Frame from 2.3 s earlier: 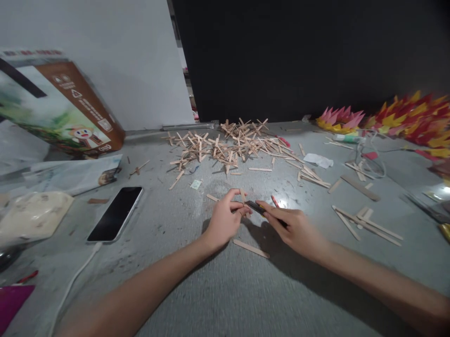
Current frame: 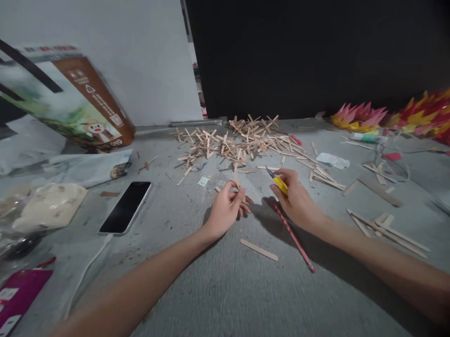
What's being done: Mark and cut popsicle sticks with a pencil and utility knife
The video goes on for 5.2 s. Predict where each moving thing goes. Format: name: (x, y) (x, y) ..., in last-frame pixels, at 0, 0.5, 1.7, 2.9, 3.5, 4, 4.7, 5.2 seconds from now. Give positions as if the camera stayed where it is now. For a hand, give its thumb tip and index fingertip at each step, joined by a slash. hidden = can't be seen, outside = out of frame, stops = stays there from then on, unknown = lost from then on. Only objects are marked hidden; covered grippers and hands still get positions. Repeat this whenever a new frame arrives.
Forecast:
yellow and black utility knife: (281, 184) (270, 199) (270, 203) (270, 199) (271, 200) (271, 200) (264, 207) (271, 205)
short wooden popsicle stick: (238, 184) (245, 184) (247, 187) (246, 185) (246, 185) (246, 185) (242, 182) (243, 182)
left hand: (248, 189)/(243, 193) (251, 192)/(249, 200) (247, 194)/(246, 209) (247, 194)/(246, 206) (247, 194)/(246, 206) (247, 193)/(246, 203) (246, 187)/(242, 189) (247, 188)/(243, 190)
right hand: (273, 186)/(274, 173) (266, 200)/(255, 184) (264, 203)/(253, 189) (261, 200)/(248, 192) (260, 200)/(248, 191) (262, 201)/(249, 191) (257, 207)/(248, 186) (259, 204)/(248, 188)

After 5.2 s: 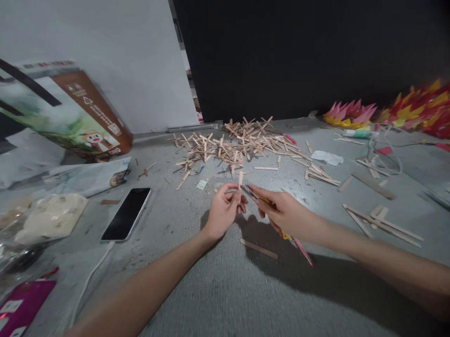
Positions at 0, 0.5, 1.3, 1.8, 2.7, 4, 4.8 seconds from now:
yellow and black utility knife: (268, 204) (274, 203) (270, 199) (271, 188) (262, 201) (264, 227) (266, 199)
short wooden popsicle stick: (240, 183) (244, 185) (241, 184) (243, 183) (251, 188) (248, 197) (238, 181)
left hand: (244, 189)/(240, 191) (246, 190)/(243, 193) (245, 190)/(241, 192) (249, 193)/(243, 189) (260, 204)/(251, 195) (245, 191)/(251, 200) (242, 191)/(245, 200)
right hand: (257, 204)/(245, 189) (260, 196)/(247, 190) (261, 198)/(247, 185) (264, 192)/(249, 181) (261, 200)/(252, 196) (262, 215)/(254, 217) (260, 199)/(250, 188)

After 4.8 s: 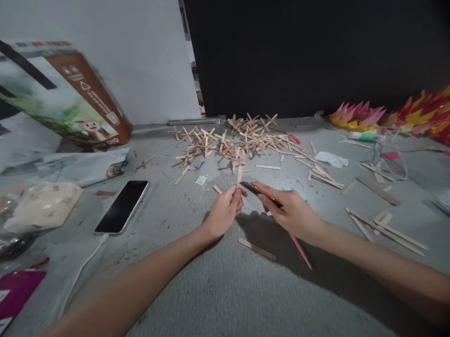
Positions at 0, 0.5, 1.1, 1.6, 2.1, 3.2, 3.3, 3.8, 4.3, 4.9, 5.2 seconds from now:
yellow and black utility knife: (268, 198) (266, 202) (256, 212) (262, 199) (267, 205) (275, 189) (272, 191) (276, 187) (280, 178) (272, 195) (271, 198)
short wooden popsicle stick: (239, 179) (241, 180) (236, 180) (237, 180) (252, 187) (248, 185) (254, 193) (250, 204) (245, 179) stops
left hand: (243, 189)/(245, 198) (237, 195)/(241, 199) (237, 192)/(239, 202) (240, 188)/(242, 201) (252, 204)/(252, 209) (249, 193)/(251, 204) (254, 199)/(252, 212) (257, 203)/(249, 221) (245, 192)/(242, 206) stops
right hand: (261, 198)/(251, 186) (260, 202)/(251, 188) (252, 205)/(243, 193) (257, 197)/(251, 199) (265, 201)/(250, 196) (257, 191)/(259, 190) (254, 196)/(257, 198) (259, 192)/(258, 191) (270, 180)/(266, 172) (267, 196)/(253, 182) (267, 197)/(253, 184)

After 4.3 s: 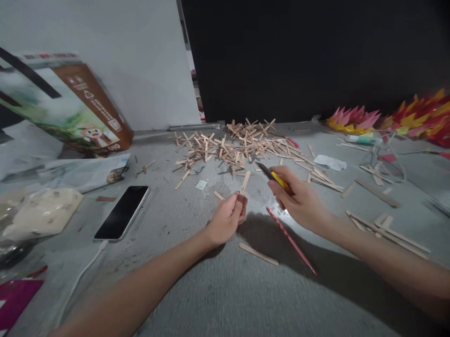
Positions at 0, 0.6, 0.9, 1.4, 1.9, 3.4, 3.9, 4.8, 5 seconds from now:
yellow and black utility knife: (279, 182) (272, 199) (272, 202) (270, 205) (267, 216) (269, 196) (269, 192) (267, 196) (265, 204)
short wooden popsicle stick: (245, 183) (246, 184) (246, 185) (247, 188) (240, 183) (240, 183) (240, 196) (230, 189) (232, 191)
left hand: (245, 196)/(242, 210) (245, 196)/(244, 210) (244, 197)/(242, 211) (244, 201)/(242, 212) (240, 194)/(240, 208) (241, 191)/(238, 206) (246, 196)/(236, 211) (244, 193)/(238, 183) (245, 196)/(231, 175)
right hand: (270, 184)/(266, 176) (267, 200)/(253, 186) (267, 200)/(253, 188) (262, 206)/(249, 196) (253, 202)/(244, 196) (260, 196)/(251, 187) (255, 196)/(265, 204) (262, 198)/(251, 186) (261, 204)/(245, 187)

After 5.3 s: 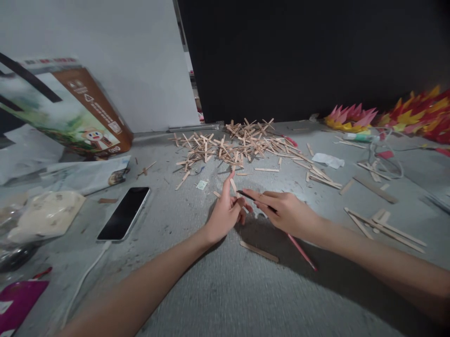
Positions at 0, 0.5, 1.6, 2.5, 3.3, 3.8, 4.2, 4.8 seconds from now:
yellow and black utility knife: (263, 203) (265, 204) (254, 222) (260, 200) (262, 200) (270, 196) (269, 199) (263, 202)
short wooden popsicle stick: (234, 189) (237, 189) (231, 188) (246, 188) (245, 191) (238, 193) stops
red patterned pencil: (294, 242) (294, 242) (294, 242) (294, 242) (294, 242) (290, 237) (282, 241) (282, 241)
left hand: (248, 195)/(236, 175) (246, 197)/(244, 184) (244, 199)/(238, 184) (245, 192)/(244, 202) (252, 201)/(244, 185) (250, 199)/(236, 184) (250, 197)/(236, 181) (252, 205)/(240, 180)
right hand: (260, 204)/(243, 191) (269, 212)/(246, 193) (247, 215)/(239, 195) (262, 201)/(249, 191) (265, 199)/(252, 194) (271, 199)/(261, 191) (266, 203)/(254, 194) (270, 202)/(253, 198)

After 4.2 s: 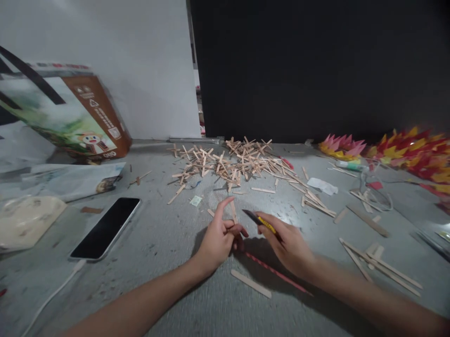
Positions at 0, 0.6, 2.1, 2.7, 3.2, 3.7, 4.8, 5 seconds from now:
yellow and black utility knife: (265, 225) (259, 227) (259, 229) (260, 226) (262, 226) (259, 229) (273, 221) (272, 209)
short wooden popsicle stick: (234, 213) (236, 216) (240, 223) (241, 219) (239, 219) (241, 220) (238, 217) (243, 220)
left hand: (246, 221)/(233, 200) (248, 229)/(237, 200) (247, 241)/(248, 210) (243, 241)/(246, 209) (239, 243)/(245, 209) (240, 243)/(246, 209) (245, 226)/(239, 216) (244, 236)/(241, 214)
right hand: (262, 228)/(251, 218) (266, 226)/(249, 221) (265, 228)/(248, 227) (265, 227)/(247, 226) (265, 228)/(248, 226) (263, 230)/(247, 227) (268, 221)/(257, 214) (267, 214)/(261, 204)

